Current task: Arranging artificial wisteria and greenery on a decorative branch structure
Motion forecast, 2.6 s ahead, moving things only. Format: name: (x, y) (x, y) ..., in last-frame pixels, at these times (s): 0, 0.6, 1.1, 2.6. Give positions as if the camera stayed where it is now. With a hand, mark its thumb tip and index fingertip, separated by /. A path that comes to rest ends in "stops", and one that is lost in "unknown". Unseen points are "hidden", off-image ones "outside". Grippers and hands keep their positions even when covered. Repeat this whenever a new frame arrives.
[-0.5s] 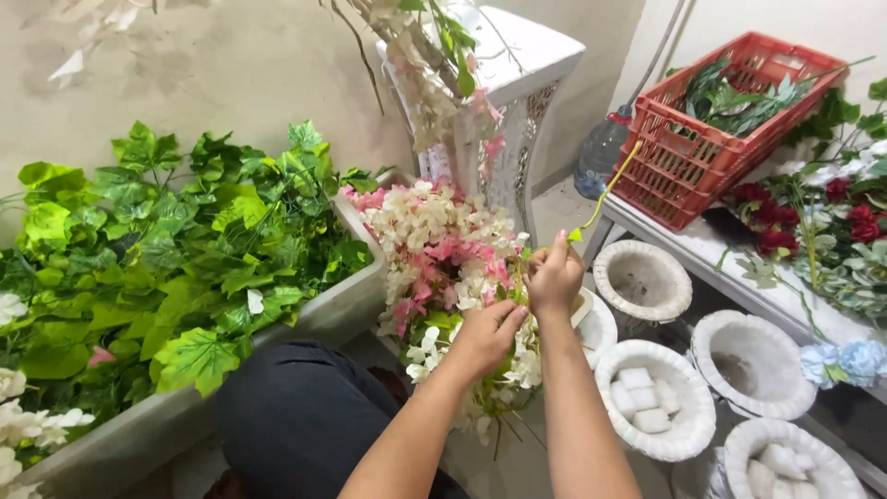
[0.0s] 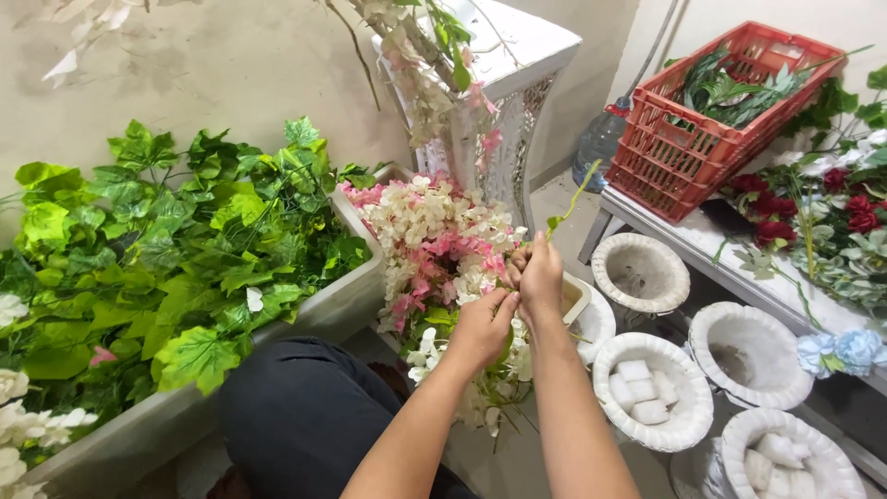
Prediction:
white wisteria sprig with green stem: (516, 302) (506, 303) (506, 322) (536, 279)
left hand: (515, 298)/(514, 316) (509, 305)/(510, 319) (511, 325)/(507, 323) (528, 338)/(516, 337)
right hand: (541, 233)/(527, 255) (523, 239)/(509, 261) (514, 254)/(504, 273) (585, 164)/(563, 176)

